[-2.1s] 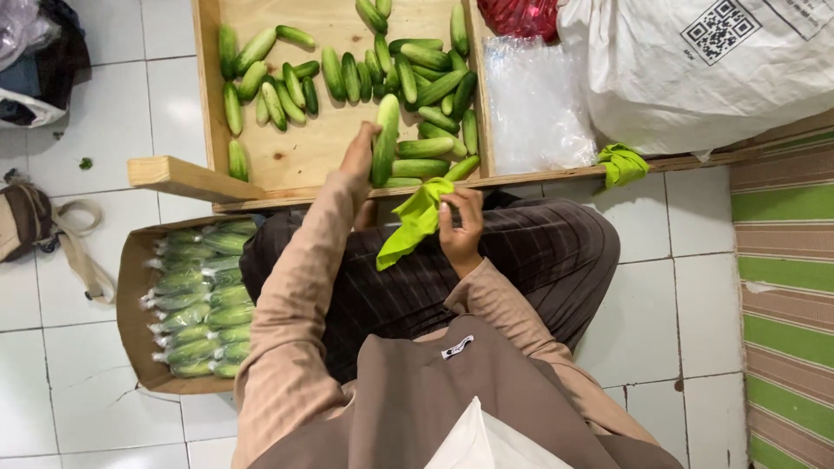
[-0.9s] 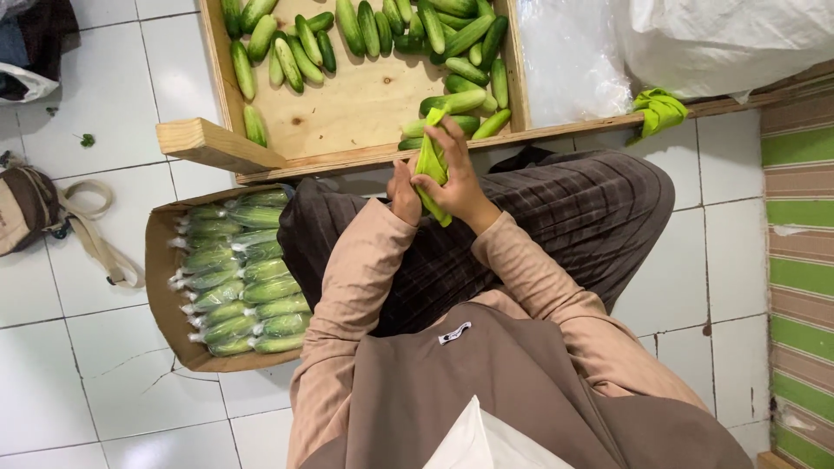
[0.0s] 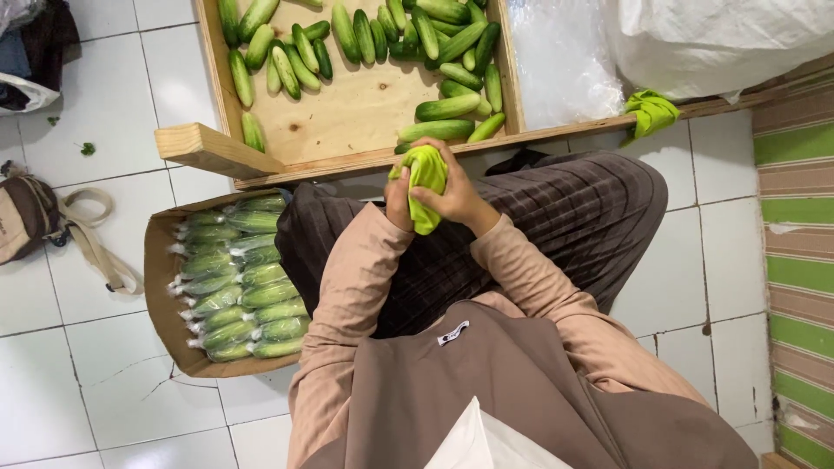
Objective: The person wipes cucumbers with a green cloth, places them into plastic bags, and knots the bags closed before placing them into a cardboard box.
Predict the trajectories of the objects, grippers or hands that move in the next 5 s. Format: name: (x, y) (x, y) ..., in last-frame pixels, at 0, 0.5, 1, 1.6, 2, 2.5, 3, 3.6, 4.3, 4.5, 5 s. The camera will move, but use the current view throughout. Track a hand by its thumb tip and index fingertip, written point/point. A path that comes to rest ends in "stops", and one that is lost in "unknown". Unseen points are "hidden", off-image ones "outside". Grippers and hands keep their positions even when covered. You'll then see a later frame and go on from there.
pale green cucumber: hidden hidden hidden hidden hidden (443, 196) (445, 145) (425, 169) (407, 163) (396, 167) (399, 164)
lime green cloth: (424, 185) (439, 183) (429, 191) (439, 177) (436, 174) (455, 160) (433, 172) (431, 205) (423, 199) stops
left hand: (422, 170)/(427, 169) (433, 175)/(440, 165) (418, 182)/(424, 180) (432, 176)/(441, 170) (438, 180)/(445, 181) (425, 176)/(434, 180) (429, 168)/(433, 159) (428, 156)/(448, 148) (419, 155)/(409, 157) (402, 155)/(392, 161) (369, 148)/(393, 135)
right hand: (407, 192)/(415, 140) (451, 137)/(444, 164) (396, 191)/(405, 152) (468, 135)/(449, 165) (423, 154)/(433, 148) (490, 133)/(466, 158) (436, 157)/(439, 152) (421, 163)/(421, 189) (408, 184)/(415, 188) (420, 170)/(422, 190) (413, 165)/(415, 193)

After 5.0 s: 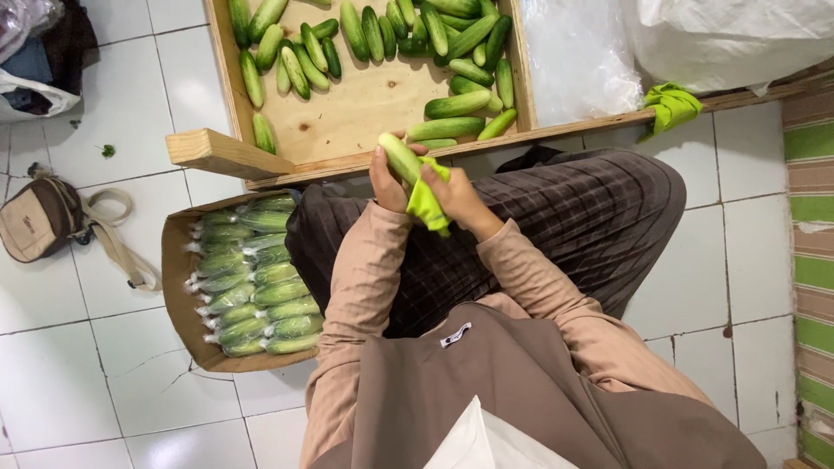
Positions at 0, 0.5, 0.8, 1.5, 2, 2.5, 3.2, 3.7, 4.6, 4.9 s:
lime green cloth: (429, 198) (428, 194) (429, 193) (426, 197) (428, 200) (439, 193) (421, 192) (416, 181) (429, 179) (431, 164)
left hand: (376, 147)/(400, 133) (369, 151)/(381, 135) (366, 151)/(378, 137) (360, 153)/(380, 149) (378, 156)/(398, 147) (393, 162)/(397, 144) (415, 151)/(428, 152) (395, 152)/(409, 159) (381, 151)/(412, 132) (354, 150)/(394, 154)
right hand: (420, 164)/(422, 192) (401, 180)/(415, 191) (427, 165)/(429, 193) (417, 186)/(411, 189) (414, 185)/(409, 179) (444, 154)/(439, 182) (423, 171)/(432, 124) (415, 156)/(419, 142) (424, 150)/(421, 149) (447, 141)/(438, 146)

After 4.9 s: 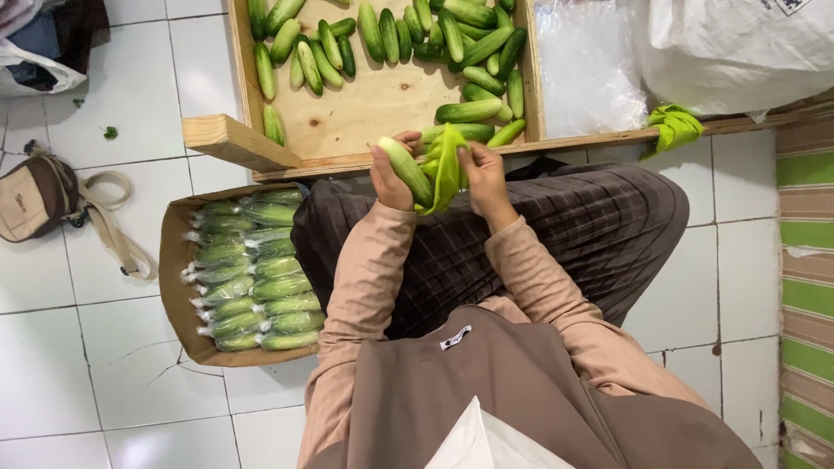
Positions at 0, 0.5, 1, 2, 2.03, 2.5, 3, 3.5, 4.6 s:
pale green cucumber: (408, 171) (403, 157) (433, 155) hidden hidden hidden hidden hidden (425, 167)
lime green cloth: (444, 168) (432, 185) (443, 188) (455, 190) (455, 188) (461, 184) (453, 187) (450, 188) (438, 192)
left hand: (371, 148)/(410, 155) (379, 148)/(404, 134) (415, 153)/(435, 136) (451, 165)/(427, 124) (454, 167)/(428, 126) (459, 166)/(453, 140) (448, 156)/(438, 141) (439, 149)/(450, 142) (416, 142)/(440, 143)
right hand: (461, 146)/(452, 151) (434, 179)/(419, 159) (437, 173)/(434, 144) (469, 152)/(453, 157) (469, 151)/(454, 155) (485, 148)/(470, 157) (467, 159)/(454, 160) (442, 167)/(429, 168) (430, 183)/(423, 177)

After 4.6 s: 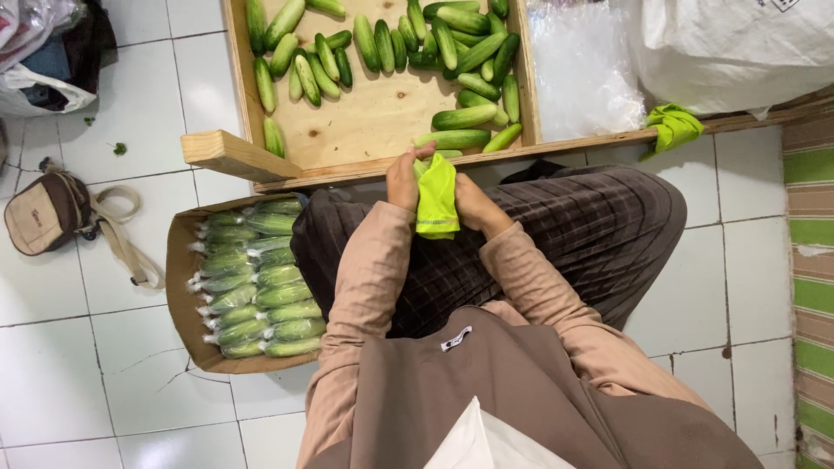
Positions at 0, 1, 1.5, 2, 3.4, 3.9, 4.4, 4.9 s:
pale green cucumber: (422, 172) (413, 168) (414, 174) (409, 173) (407, 176) (356, 199) (249, 245) (226, 229)
lime green cloth: (437, 197) (437, 200) (430, 203) (433, 208) (433, 201) (411, 166) (254, 169) (224, 157)
left hand: (412, 148)/(436, 148) (400, 145)/(407, 149) (398, 150)/(407, 154) (385, 148)/(397, 154) (367, 151)/(379, 154) (391, 198)/(360, 170) (263, 227)/(258, 221) (224, 206)/(207, 205)
right hand: (427, 188)/(422, 182) (420, 192)/(415, 176) (418, 201)/(414, 174) (425, 191)/(415, 184) (435, 182)/(423, 167) (401, 183)/(387, 145) (225, 182)/(197, 147) (197, 128)/(187, 114)

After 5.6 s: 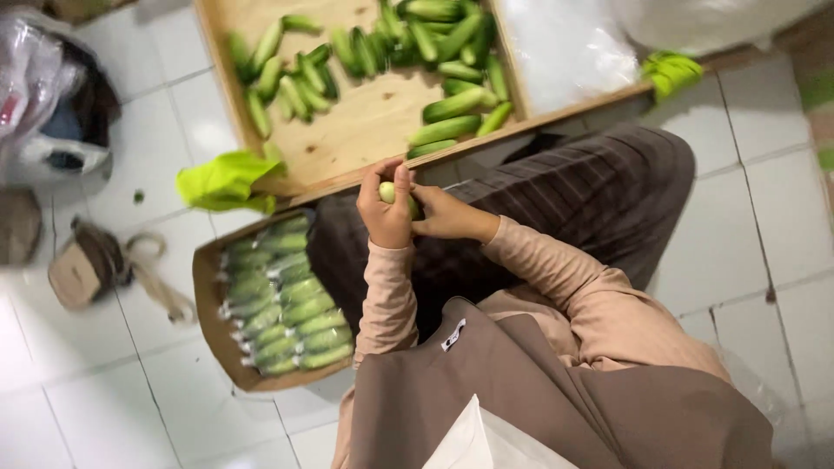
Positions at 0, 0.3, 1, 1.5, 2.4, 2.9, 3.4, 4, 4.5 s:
pale green cucumber: (397, 198) (493, 164) (549, 146) (555, 143) (622, 134) (518, 162) (494, 132) (479, 157) (484, 171)
clear plastic bag: hidden hidden hidden hidden (568, 152) (469, 186) (408, 167) (410, 161) (412, 169)
left hand: (402, 165)/(399, 158) (460, 124)/(492, 120) (573, 98)/(554, 99) (554, 104)/(553, 104) (577, 228)/(579, 198) (478, 182)/(466, 148) (417, 173)/(399, 172) (418, 170)/(395, 167) (404, 168)/(406, 168)
right hand: (400, 227)/(386, 201) (488, 190)/(489, 167) (546, 165)/(551, 149) (550, 164)/(554, 145) (568, 148)/(587, 136) (481, 181)/(497, 165) (481, 159)/(483, 135) (482, 178)/(488, 140) (484, 194)/(486, 152)

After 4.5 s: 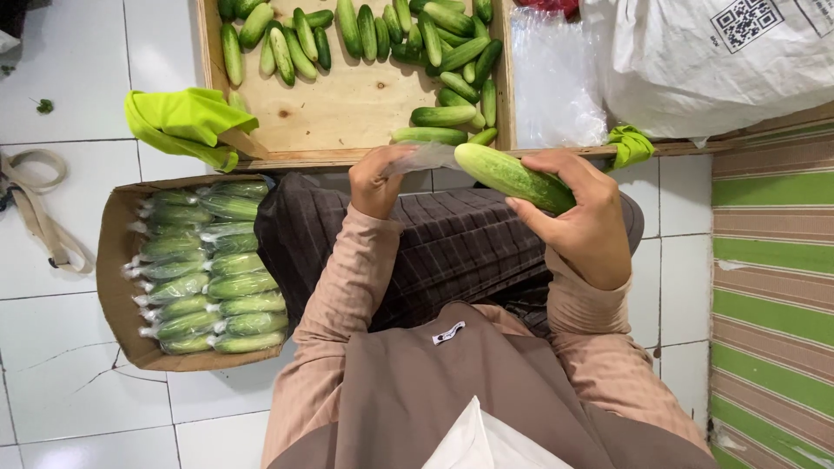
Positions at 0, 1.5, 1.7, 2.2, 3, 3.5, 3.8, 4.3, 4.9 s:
pale green cucumber: (515, 179) (411, 164) (413, 169) (413, 197) (418, 204) (433, 211) (433, 230) (454, 283) (444, 228)
clear plastic bag: (420, 159) (416, 164) (418, 168) (411, 173) (425, 178) (442, 190) (450, 207) (463, 258) (430, 210)
left hand: (413, 156)/(414, 157) (420, 167)/(423, 156) (430, 172)/(432, 165) (409, 159)/(422, 168) (439, 173)/(435, 187) (464, 199)/(442, 204) (450, 193)/(444, 210) (455, 228)/(456, 239) (423, 179)/(436, 208)
right hand: (507, 201)/(523, 161) (419, 144)/(416, 142) (419, 141)/(419, 148) (433, 160)/(444, 116) (472, 131)/(470, 123) (452, 161)/(455, 160) (476, 213)/(468, 153) (524, 190)/(488, 192) (433, 268)/(435, 252)

